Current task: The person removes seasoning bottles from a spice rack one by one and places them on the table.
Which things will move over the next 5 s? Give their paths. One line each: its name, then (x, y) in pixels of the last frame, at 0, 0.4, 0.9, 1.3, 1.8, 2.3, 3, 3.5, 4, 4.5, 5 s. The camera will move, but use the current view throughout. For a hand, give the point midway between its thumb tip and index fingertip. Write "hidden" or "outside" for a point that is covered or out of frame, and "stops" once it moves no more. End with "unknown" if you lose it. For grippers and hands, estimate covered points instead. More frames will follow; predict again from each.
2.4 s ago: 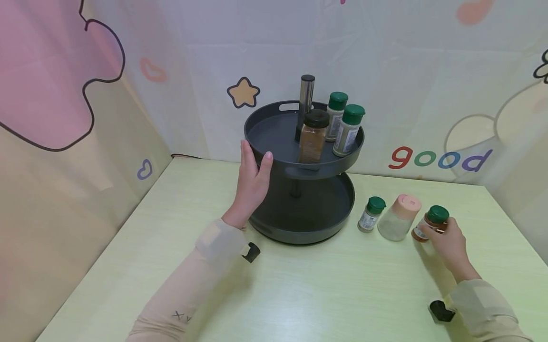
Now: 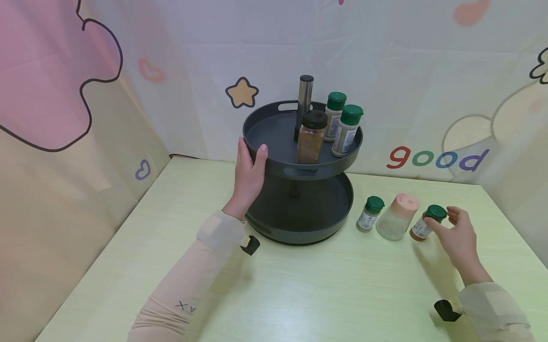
right hand: (429, 208) (428, 203) (427, 201) (423, 196) (411, 193) (398, 192) (391, 192) (383, 189) (376, 183) (368, 178) (366, 170)

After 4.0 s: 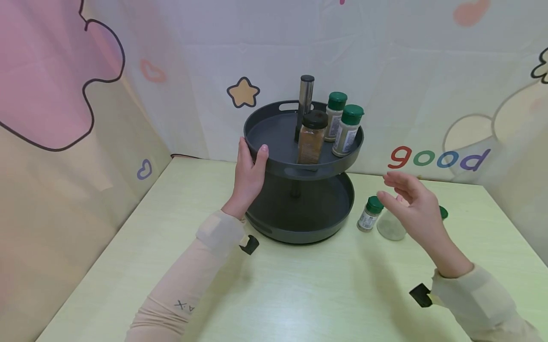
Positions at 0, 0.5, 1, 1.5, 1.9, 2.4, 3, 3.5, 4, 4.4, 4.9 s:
right hand: (377, 182) (369, 177) (366, 169) (363, 162) (355, 158) (348, 153) (339, 146) (329, 145) (323, 139) (317, 137) (312, 139)

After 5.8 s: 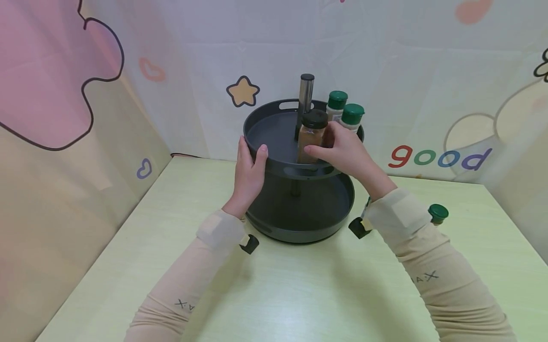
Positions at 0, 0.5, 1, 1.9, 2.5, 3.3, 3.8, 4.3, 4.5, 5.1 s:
brown spice jar with black lid: (312, 137) (313, 136) (315, 135) (319, 129) (327, 124) (332, 133) (340, 143) (347, 159) (350, 167) (356, 187)
right hand: (311, 145) (313, 145) (316, 140) (319, 133) (326, 129) (329, 133) (335, 143) (341, 155) (344, 163) (350, 185)

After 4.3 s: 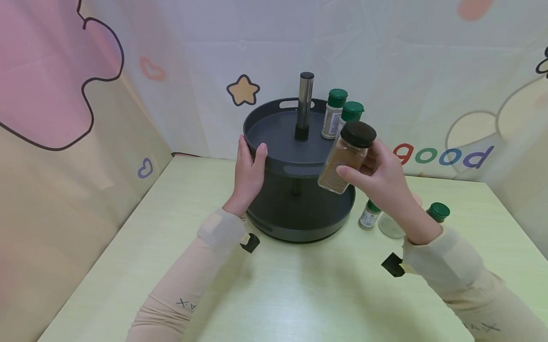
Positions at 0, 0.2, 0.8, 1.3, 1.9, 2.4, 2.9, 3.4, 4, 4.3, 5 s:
brown spice jar with black lid: (347, 158) (350, 165) (357, 186) (360, 203) (363, 215) (363, 223) (367, 228) (372, 231) stops
right hand: (341, 154) (344, 162) (350, 184) (354, 199) (357, 211) (358, 218) (362, 222) (365, 225) stops

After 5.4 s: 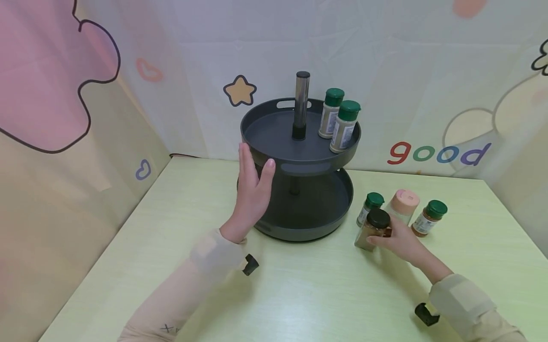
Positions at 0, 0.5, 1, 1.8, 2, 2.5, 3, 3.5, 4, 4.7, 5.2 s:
left hand: (260, 152) (271, 161) (265, 154) (262, 154) unknown

